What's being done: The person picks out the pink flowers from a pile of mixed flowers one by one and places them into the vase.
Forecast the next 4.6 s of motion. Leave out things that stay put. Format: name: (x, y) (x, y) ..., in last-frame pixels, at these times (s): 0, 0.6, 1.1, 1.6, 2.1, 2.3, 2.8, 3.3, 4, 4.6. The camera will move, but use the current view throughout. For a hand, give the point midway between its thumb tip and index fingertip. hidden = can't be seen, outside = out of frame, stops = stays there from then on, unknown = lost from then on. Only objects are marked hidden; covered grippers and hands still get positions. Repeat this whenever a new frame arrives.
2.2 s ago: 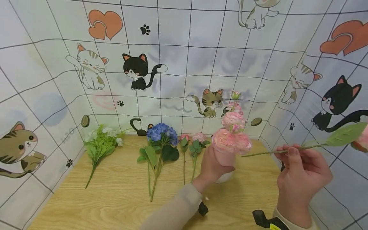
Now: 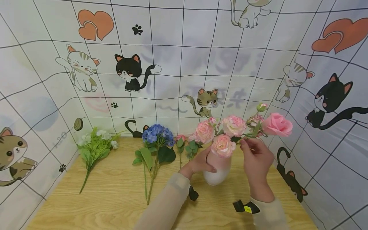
single open pink rose: (268, 128) (257, 132) (243, 143) stops
left hand: (222, 158) (222, 158) (221, 157) (221, 156) (221, 156) (221, 156) (221, 157) (220, 157) (220, 158) (206, 153)
right hand: (245, 140) (241, 140) (237, 143) (236, 147) (228, 149) (226, 149) (223, 148) stops

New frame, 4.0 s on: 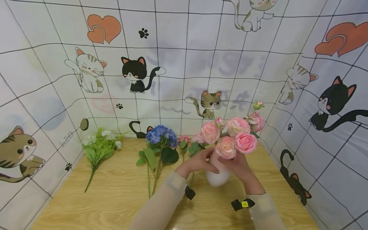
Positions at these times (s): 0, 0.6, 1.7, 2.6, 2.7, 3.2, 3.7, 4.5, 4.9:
two-bloom pink peony stem: (195, 149) (195, 149) (195, 149) (191, 156) (191, 156) (191, 155) (190, 153) (188, 143) (184, 133)
left hand: (223, 159) (209, 154) (196, 174) (193, 186) (191, 185) (187, 183) (187, 182) (183, 174) (184, 166)

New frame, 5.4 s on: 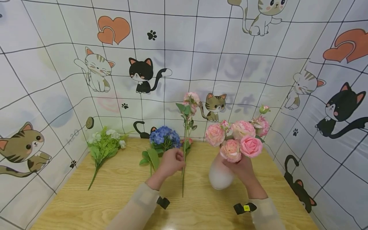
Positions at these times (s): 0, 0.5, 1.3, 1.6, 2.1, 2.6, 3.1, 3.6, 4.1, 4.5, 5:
two-bloom pink peony stem: (187, 123) (187, 118) (183, 116) (182, 115) (182, 120) (181, 123) (184, 126) (187, 129) (189, 131) stops
left hand: (186, 161) (187, 159) (181, 162) (180, 163) (182, 168) (181, 170) (181, 174) (183, 177) (185, 180) stops
right hand: (230, 151) (257, 145) (302, 145) (289, 139) (221, 142) (195, 146) (189, 149) (191, 149) (189, 151) (189, 153) (188, 154)

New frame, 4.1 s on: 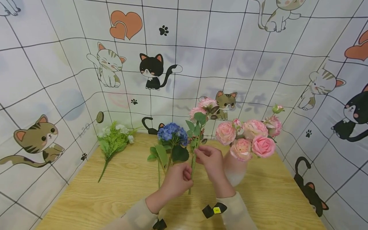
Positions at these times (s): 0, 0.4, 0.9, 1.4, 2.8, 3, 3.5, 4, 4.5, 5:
pink and white vase: (235, 169) (235, 169) (235, 169) (235, 169) (235, 169) (235, 169) (235, 169) (245, 166) (246, 165) (242, 167)
two-bloom pink peony stem: (198, 129) (198, 131) (199, 132) (199, 130) (226, 121) (243, 122) (282, 130) (300, 130) (322, 124) (309, 117)
left hand: (194, 178) (193, 180) (194, 180) (196, 180) (203, 179) (209, 174) (228, 161) (242, 162) stops
right hand: (198, 149) (197, 151) (197, 152) (197, 152) (215, 150) (227, 150) (254, 152) (273, 149) (284, 137) (274, 135)

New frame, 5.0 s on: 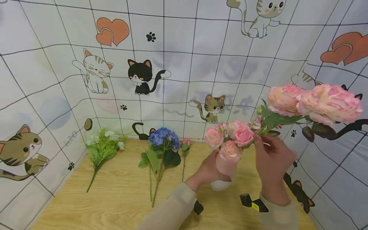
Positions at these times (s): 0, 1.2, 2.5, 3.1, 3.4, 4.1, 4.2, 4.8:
two-bloom pink peony stem: (290, 118) (264, 132) (268, 141) stops
right hand: (259, 136) (245, 147) (249, 150) (245, 154) (239, 151) (228, 150) stops

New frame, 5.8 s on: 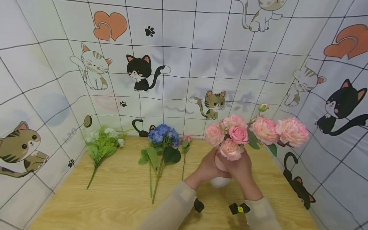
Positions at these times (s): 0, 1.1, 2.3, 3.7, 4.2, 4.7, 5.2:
pink rosebud stem: (184, 160) (184, 160) (184, 160) (183, 161) (188, 162) (188, 163) (191, 164)
left hand: (232, 160) (212, 164) (189, 187) (177, 187) (176, 187) (175, 184) (173, 183)

